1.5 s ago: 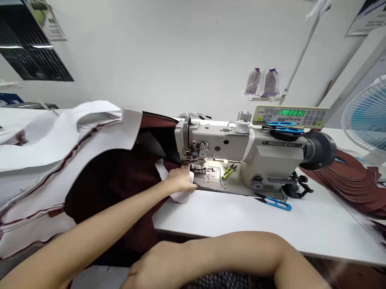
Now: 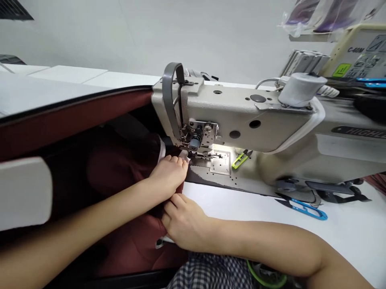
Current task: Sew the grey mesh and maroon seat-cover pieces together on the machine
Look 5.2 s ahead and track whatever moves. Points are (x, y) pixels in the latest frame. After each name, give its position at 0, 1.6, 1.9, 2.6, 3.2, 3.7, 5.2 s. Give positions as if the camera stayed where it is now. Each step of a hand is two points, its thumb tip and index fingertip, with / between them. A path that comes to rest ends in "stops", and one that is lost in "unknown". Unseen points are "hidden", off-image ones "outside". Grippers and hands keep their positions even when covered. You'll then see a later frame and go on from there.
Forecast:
grey mesh and maroon seat cover: (90, 165) (101, 161) (102, 161) (99, 167) (81, 177) (79, 176) (105, 181)
left hand: (178, 168)/(183, 166) (183, 169)/(189, 167) (183, 168)/(186, 172) (181, 168)/(184, 175) (175, 166)/(188, 167) (177, 162)/(183, 167) (181, 162)/(185, 167)
right hand: (164, 225)/(167, 221) (178, 199)/(176, 195) (177, 193)/(175, 190) (178, 196)/(172, 186) (173, 204)/(167, 198) (159, 216)/(154, 209) (181, 206)/(169, 197)

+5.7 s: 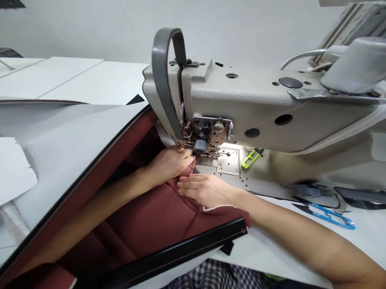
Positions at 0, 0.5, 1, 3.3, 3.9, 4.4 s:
grey mesh and maroon seat cover: (106, 189) (110, 183) (113, 178) (104, 181) (102, 156) (99, 163)
left hand: (187, 159)/(190, 162) (184, 149)/(190, 151) (189, 156)/(187, 162) (188, 164)/(191, 163) (180, 156)/(189, 159) (182, 164)/(189, 163)
right hand: (189, 201)/(176, 193) (190, 199)/(178, 188) (188, 199)/(177, 188) (199, 177)/(191, 173) (196, 183)/(187, 178) (199, 180)/(192, 176)

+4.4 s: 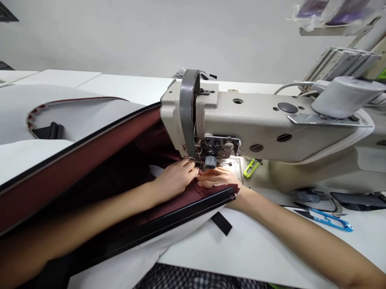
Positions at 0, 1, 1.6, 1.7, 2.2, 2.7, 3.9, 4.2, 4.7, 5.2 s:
grey mesh and maroon seat cover: (106, 181) (102, 171) (119, 152) (122, 149) (123, 148) (126, 143) (127, 136) (127, 135) (131, 130) (130, 131)
left hand: (186, 176)/(193, 175) (190, 179)/(194, 181) (188, 172)/(195, 174) (185, 172)/(195, 173) (184, 178)/(193, 179) (188, 171)/(195, 171) (182, 173)/(191, 176) (183, 178)/(191, 179) stops
right hand: (204, 192)/(197, 188) (199, 206)/(184, 205) (198, 201)/(184, 196) (197, 202)/(186, 197) (187, 210)/(183, 196) (190, 199)/(184, 184) (180, 221)/(175, 203) (164, 237)/(169, 201) (162, 226)/(171, 190) (163, 227)/(171, 192)

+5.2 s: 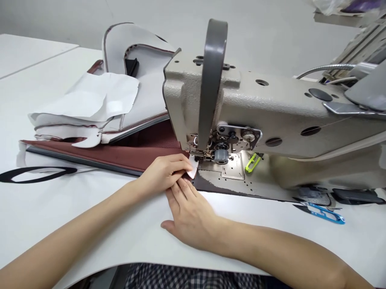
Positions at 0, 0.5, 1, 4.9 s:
left hand: (182, 169)/(189, 175) (172, 175)/(193, 175) (183, 164)/(194, 164) unknown
right hand: (159, 226)/(167, 188) (179, 211)/(180, 207) (203, 176)/(194, 169) unknown

